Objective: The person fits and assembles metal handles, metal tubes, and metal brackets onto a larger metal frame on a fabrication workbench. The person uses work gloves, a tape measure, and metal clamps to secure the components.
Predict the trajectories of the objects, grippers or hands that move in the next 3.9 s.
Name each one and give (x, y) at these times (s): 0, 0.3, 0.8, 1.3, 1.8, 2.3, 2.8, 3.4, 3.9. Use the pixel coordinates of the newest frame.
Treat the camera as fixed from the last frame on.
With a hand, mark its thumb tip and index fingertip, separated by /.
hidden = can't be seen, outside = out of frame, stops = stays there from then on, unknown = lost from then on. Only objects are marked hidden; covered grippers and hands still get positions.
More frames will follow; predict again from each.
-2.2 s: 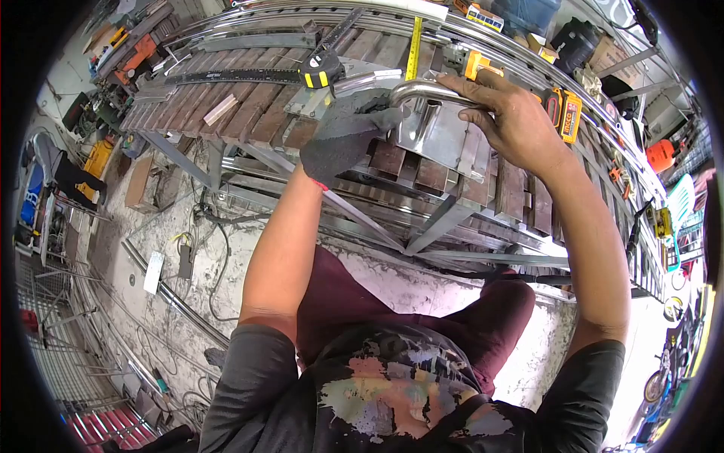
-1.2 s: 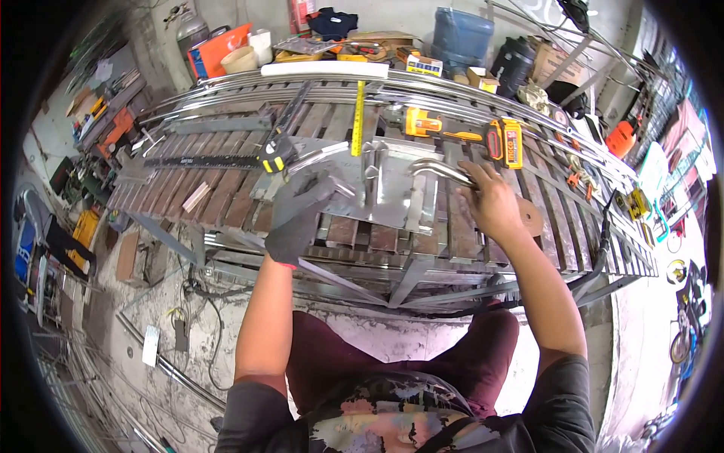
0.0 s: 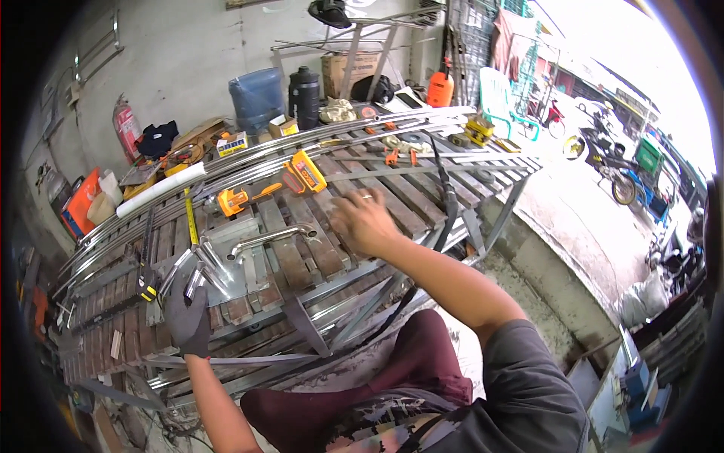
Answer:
steel tube with one bent end: hidden hidden hidden hidden (457, 121) hidden hidden hidden (408, 104)
left hand: (200, 289)/(183, 270) (203, 293)/(168, 268) (200, 307)/(170, 282) (198, 324)/(179, 302) (211, 401)/(177, 405) (294, 388)/(257, 385) (365, 444)/outside (356, 426)/(329, 441) (311, 374)/(290, 383)
right hand: (338, 221)/(336, 201) (368, 194)/(371, 178) (367, 203)/(369, 190) (368, 223)/(374, 203) (429, 150)/(429, 139) (433, 158)/(430, 155) (445, 150)/(439, 153) (447, 136)/(447, 139) (411, 130)/(412, 137)

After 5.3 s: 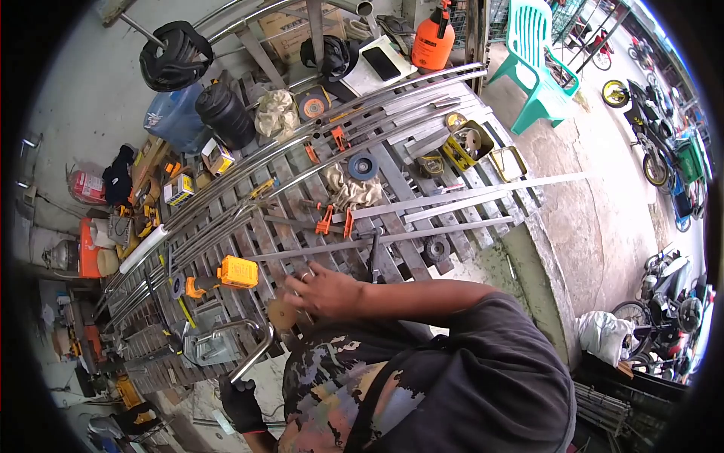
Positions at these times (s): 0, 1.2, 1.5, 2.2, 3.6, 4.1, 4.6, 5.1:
steel tube with one bent end: (255, 353) (264, 372) (272, 372) (251, 372) (221, 350) (213, 353) stops
long steel angle bar: (130, 348) (130, 348) (130, 348) (130, 348) (130, 348) (130, 348) (130, 348) (128, 331)
left hand: (221, 379)/(231, 379) (271, 397)/(265, 397) (272, 393)/(275, 396) (237, 382)/(246, 388) (217, 350)/(227, 351) (228, 373)/(232, 368) (168, 338)/(168, 334) (156, 320)/(152, 307)
right hand: (304, 310)/(285, 296) (359, 310)/(351, 299) (367, 303)/(354, 291) (336, 306)/(322, 293) (258, 342)/(261, 333) (268, 343)/(270, 336) (260, 354)/(267, 354) (302, 382)/(303, 376)

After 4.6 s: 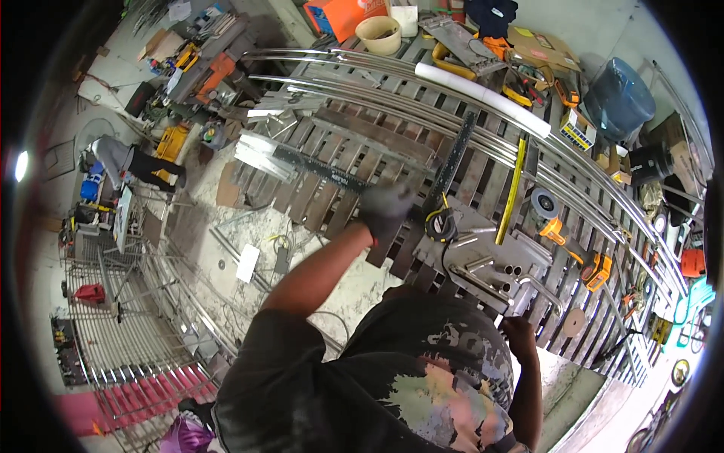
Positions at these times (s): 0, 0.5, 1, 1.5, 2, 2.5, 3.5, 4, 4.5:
long steel angle bar: (373, 135) (383, 131) (364, 103) (509, 330) (530, 351) (536, 339) (539, 341) (535, 336) (538, 331)
left hand: (416, 199)/(410, 190) (388, 152)/(392, 134) (351, 63)/(359, 63) (456, 294)/(464, 301) (506, 335)/(503, 336) (483, 336)/(480, 324) (486, 325)/(485, 302) (463, 317)/(459, 284) (462, 308)/(458, 279)
right hand: (504, 323)/(501, 325) (508, 375)/(509, 369) (474, 329)/(488, 304) (522, 375)/(544, 336) (554, 366)/(562, 346) (557, 350)/(555, 334) (559, 355)/(569, 343) (553, 353)/(563, 340) (554, 349)/(563, 337)

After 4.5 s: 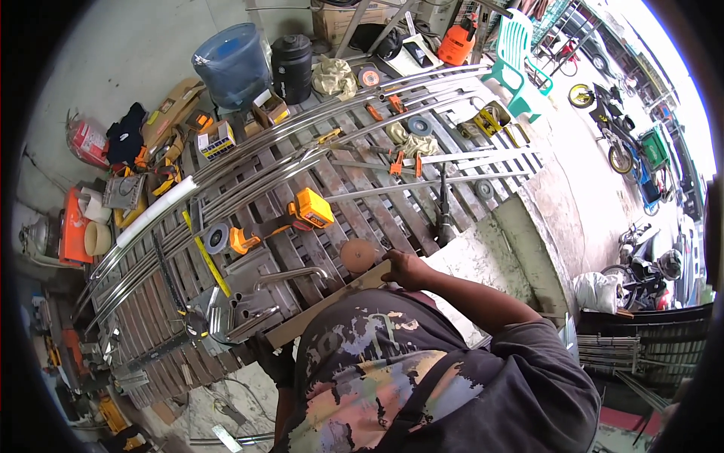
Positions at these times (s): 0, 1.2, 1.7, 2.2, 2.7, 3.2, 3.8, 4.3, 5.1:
long steel angle bar: (326, 304) (340, 297) stops
left hand: (289, 341)/(258, 331) (337, 397)/(324, 392) (368, 382)/(354, 369) (473, 368)/(471, 383) (481, 407)/(474, 419) (457, 365)/(450, 364) (483, 244)/(480, 248) (496, 226)/(485, 223) (495, 239)/(489, 237)
right hand: (385, 280)/(386, 260) (464, 239)/(461, 234) (474, 244)/(460, 243) (450, 244)/(439, 247) (512, 209)/(505, 205) (545, 211)/(547, 208) (565, 277)/(564, 277) (529, 291)/(528, 295) (511, 302)/(519, 309)

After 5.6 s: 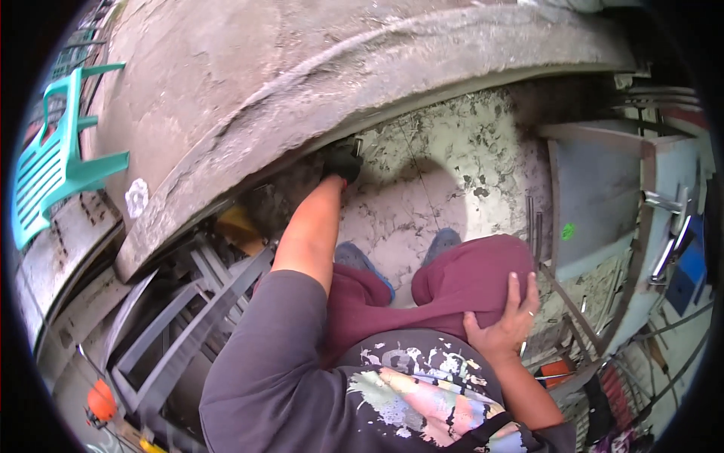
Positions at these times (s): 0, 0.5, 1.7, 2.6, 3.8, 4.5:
straight steel tube: (356, 148) (346, 405) outside outside hidden hidden
left hand: (373, 160)/(371, 153) (311, 437)/(307, 417) outside outside (464, 440)/(472, 419) (465, 402)/(462, 360)
right hand: (484, 314)/(525, 276) (460, 357)/(454, 340) outside outside (259, 443)/(264, 447) outside

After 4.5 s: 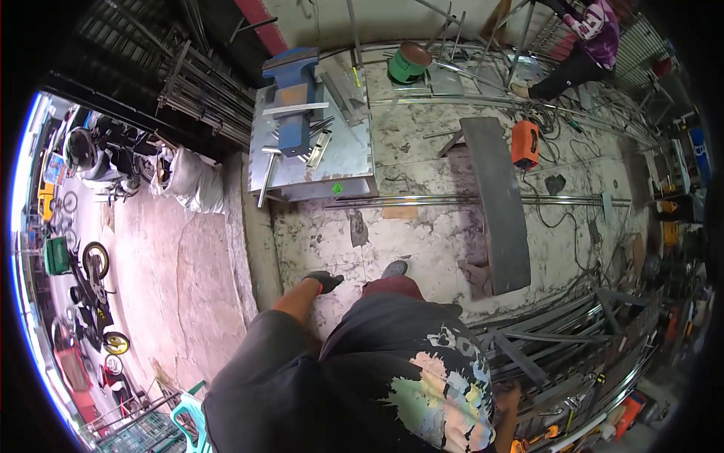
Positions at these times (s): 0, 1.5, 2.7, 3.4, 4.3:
left hand: (341, 279)/(324, 277) (386, 249)/(374, 241) (540, 308)/(531, 296) (520, 243)/(503, 240) (562, 259)/(552, 252)
right hand: (504, 381)/(511, 372) (437, 401)/(435, 407) (444, 437)/(442, 434) (541, 445)/(540, 445) (658, 365)/(661, 357)

